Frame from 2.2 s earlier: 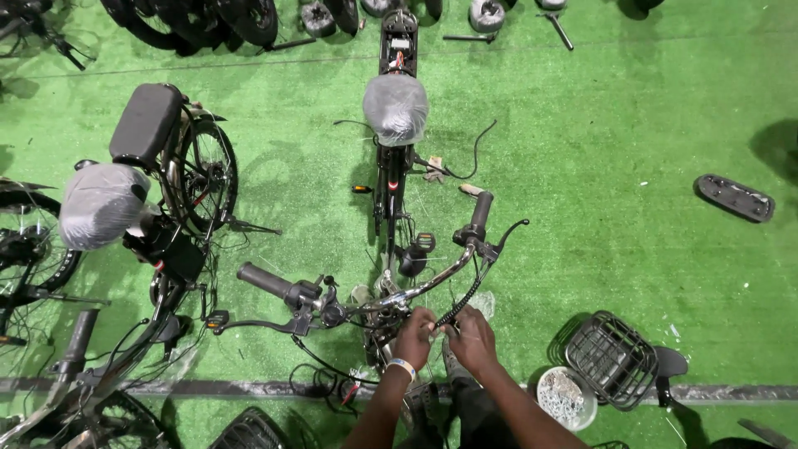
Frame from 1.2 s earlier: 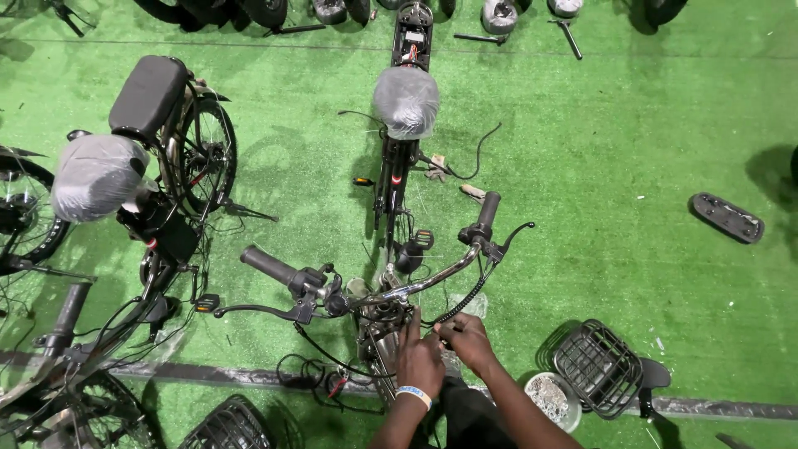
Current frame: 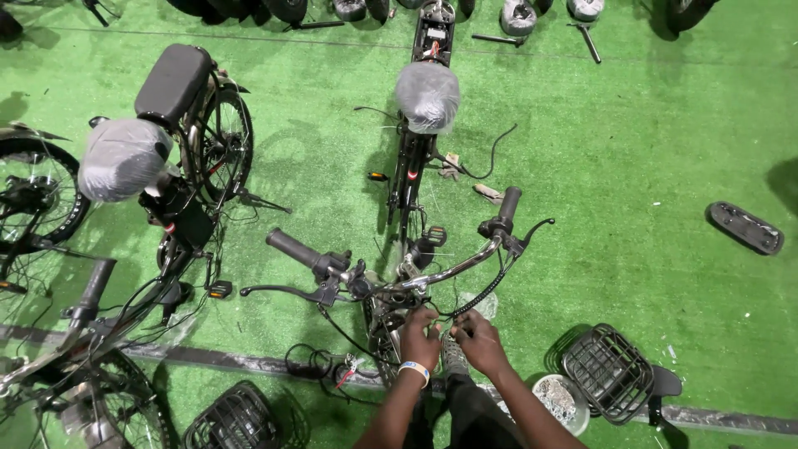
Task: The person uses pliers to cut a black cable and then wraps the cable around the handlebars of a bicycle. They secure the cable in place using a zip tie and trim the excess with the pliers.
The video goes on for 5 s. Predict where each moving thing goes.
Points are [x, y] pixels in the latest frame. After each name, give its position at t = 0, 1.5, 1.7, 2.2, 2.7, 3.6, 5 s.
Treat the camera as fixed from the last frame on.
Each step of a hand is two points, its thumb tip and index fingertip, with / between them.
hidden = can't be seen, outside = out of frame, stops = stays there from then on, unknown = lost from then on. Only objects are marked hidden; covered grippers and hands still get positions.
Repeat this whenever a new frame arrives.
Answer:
red-handled pliers: [348, 370] [348, 370] [348, 370] [348, 370] [348, 370] [348, 370] [337, 392]
black spiral-wrapped cable: [483, 294] [481, 294] [478, 295] [472, 299] [473, 301] hidden [464, 301]
left hand: [436, 330]/[437, 318] [412, 407]/[409, 403] [402, 380]/[393, 365] [390, 392]/[393, 379] [398, 362]/[408, 364] [313, 396]/[316, 387] [269, 424]/[284, 430]
right hand: [452, 328]/[455, 325] [449, 317]/[469, 308] [446, 316]/[469, 307] [449, 318]/[447, 313] [448, 323]/[460, 316] [320, 385]/[328, 380] [317, 427]/[322, 407]

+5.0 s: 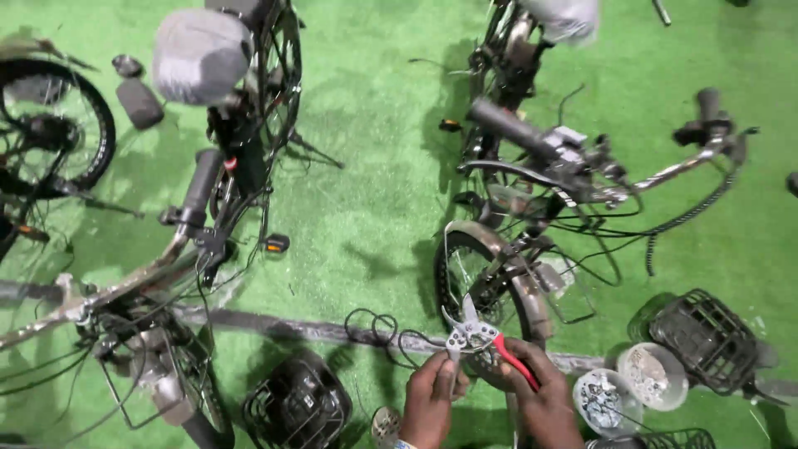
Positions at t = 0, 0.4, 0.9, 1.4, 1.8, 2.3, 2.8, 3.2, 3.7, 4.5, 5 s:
red-handled pliers: [478, 339] [612, 357] [683, 264] [640, 275] [622, 265] [611, 262] [604, 268] [602, 298] [528, 315] [426, 339] [428, 305]
black spiral-wrapped cable: [698, 208] [698, 208] [688, 207] [718, 191] [722, 193] [729, 191] [723, 195] [729, 182] stops
short black spiral wrap piece: [650, 256] [650, 256] [653, 262] hidden hidden hidden hidden [635, 269] [634, 322] [447, 386] [506, 311]
left hand: [450, 362]/[465, 370] [634, 343]/[646, 335] [641, 236]/[629, 241] [662, 234]/[664, 233] [662, 240]/[667, 235] [669, 235]/[658, 235] [667, 235]/[659, 238] [643, 255]/[649, 258] [599, 273]/[623, 280] [442, 380]/[440, 378] [513, 296]/[504, 287]
right hand: [504, 368]/[503, 344] [647, 367]/[605, 357] [794, 238]/[770, 257] [741, 257]/[728, 254] [720, 246]/[716, 249] [717, 239]/[709, 239] [709, 248]/[699, 245] [702, 282]/[685, 272] [595, 338]/[566, 328] [430, 330]/[440, 333] [506, 312]/[495, 303]

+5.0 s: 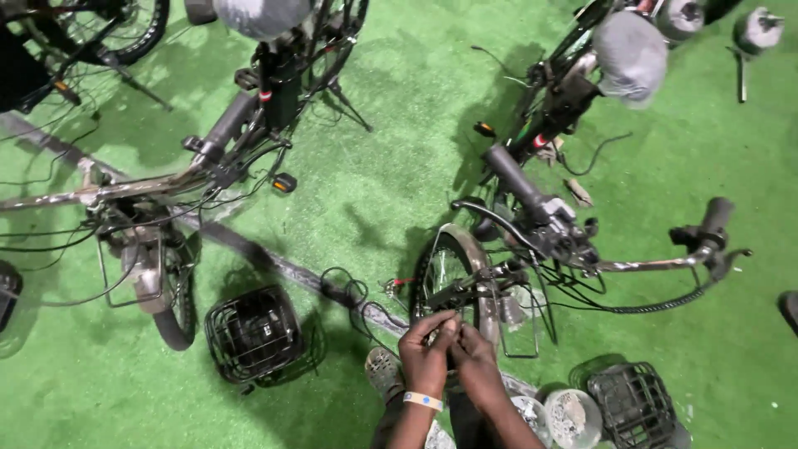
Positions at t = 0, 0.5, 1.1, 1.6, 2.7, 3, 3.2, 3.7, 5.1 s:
short black spiral wrap piece: [446, 334] [623, 327] [630, 241] [597, 232] [627, 250] [621, 252] [616, 244] [606, 239] [616, 238]
chrome bicycle handlebar with grips: [601, 264] [601, 264] [632, 274] [610, 266] [630, 275] [623, 273] [619, 268] stops
left hand: [456, 325]/[453, 314] [570, 305]/[575, 297] [532, 278]/[530, 267] [545, 303]/[540, 283] [560, 294]/[549, 285] [549, 281]/[567, 290] [542, 282]/[558, 295] [559, 292]/[570, 300] [569, 282]/[569, 291]
right hand: [447, 335]/[442, 322] [599, 321]/[594, 313] [611, 250]/[599, 227] [580, 241]/[583, 228] [609, 269]/[603, 256] [604, 269]/[598, 250] [590, 266]/[592, 249] [583, 254]/[587, 242] [595, 256]/[597, 239]

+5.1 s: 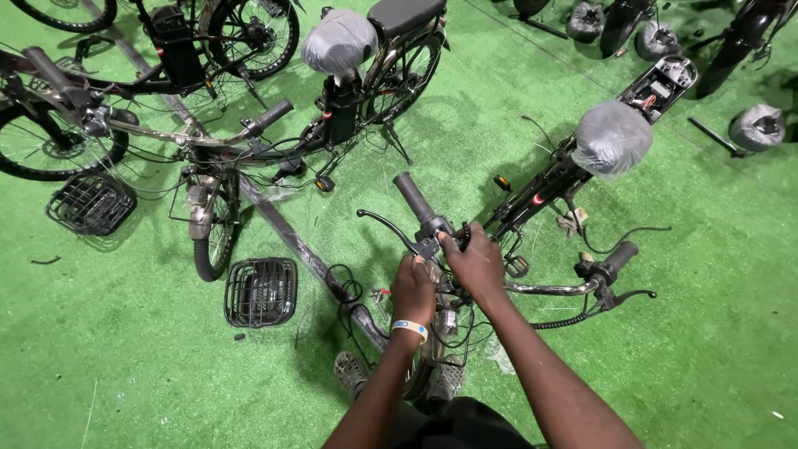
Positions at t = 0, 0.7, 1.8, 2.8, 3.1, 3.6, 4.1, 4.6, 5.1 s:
short black spiral wrap piece: [463, 237] [462, 238] [435, 272] hidden hidden hidden hidden hidden hidden
chrome bicycle handlebar with grips: [499, 287] [498, 289] [480, 271] [485, 273] [489, 273] stops
left hand: [420, 260]/[429, 273] [419, 265]/[426, 277] [394, 235]/[404, 218] [399, 242]/[426, 210] [400, 234]/[430, 206] [396, 234]/[429, 208] [398, 240]/[425, 212] [401, 237]/[428, 210] [398, 231]/[429, 208]
right hand: [435, 240]/[457, 239] [438, 242]/[454, 243] [416, 272]/[423, 272] [410, 250]/[397, 270] [417, 248]/[406, 273] [414, 268]/[414, 274] [425, 251]/[407, 280] [417, 254]/[405, 257] [419, 257]/[407, 274]

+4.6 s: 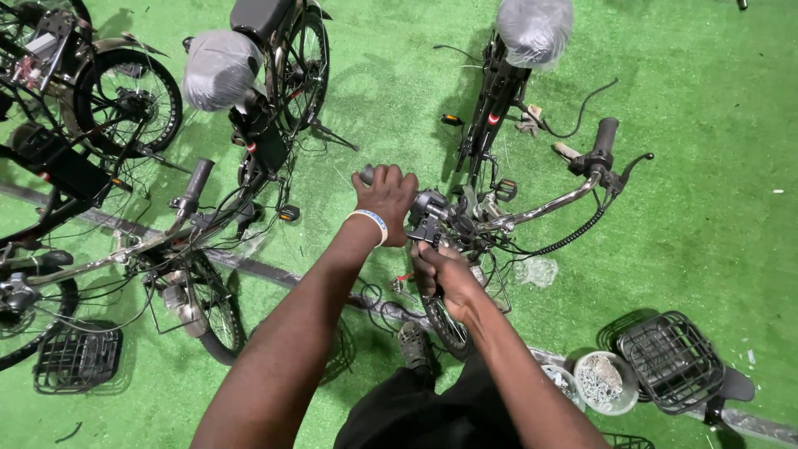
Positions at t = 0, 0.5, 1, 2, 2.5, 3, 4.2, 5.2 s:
short black spiral wrap piece: hidden hidden hidden hidden [501, 259] [459, 242] [570, 289] hidden
left hand: [396, 234]/[407, 194] [391, 231]/[407, 192] [391, 233]/[405, 189] [396, 234]/[408, 200] [426, 239]/[416, 198] [456, 236]/[461, 231] [448, 276]/[436, 282] [473, 245]/[467, 226]
right hand: [423, 244]/[413, 253] [426, 246]/[423, 267] [434, 253]/[420, 268] [445, 269]/[429, 277] [489, 254]/[480, 249] [445, 248]/[438, 235] [546, 282]/[565, 272] [536, 248]/[539, 247]

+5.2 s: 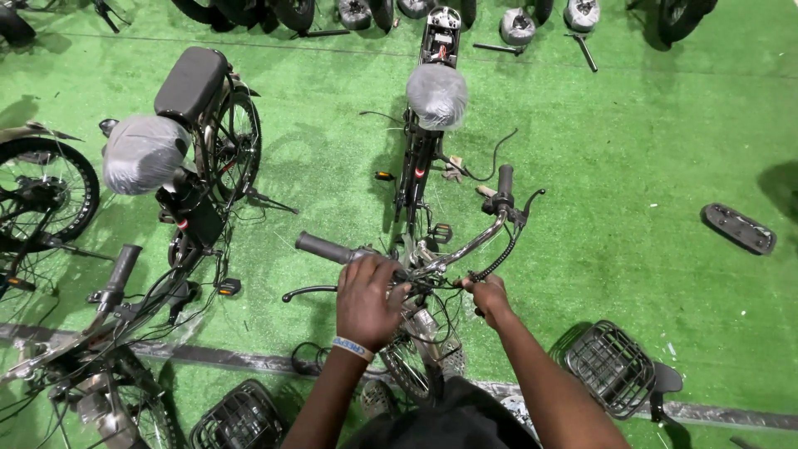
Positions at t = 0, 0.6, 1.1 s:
left hand: [406, 287]/[399, 270] [410, 268]/[386, 261] [413, 262]/[386, 248]
right hand: [468, 281]/[471, 280] [473, 288]/[473, 293] [514, 266]/[503, 261]

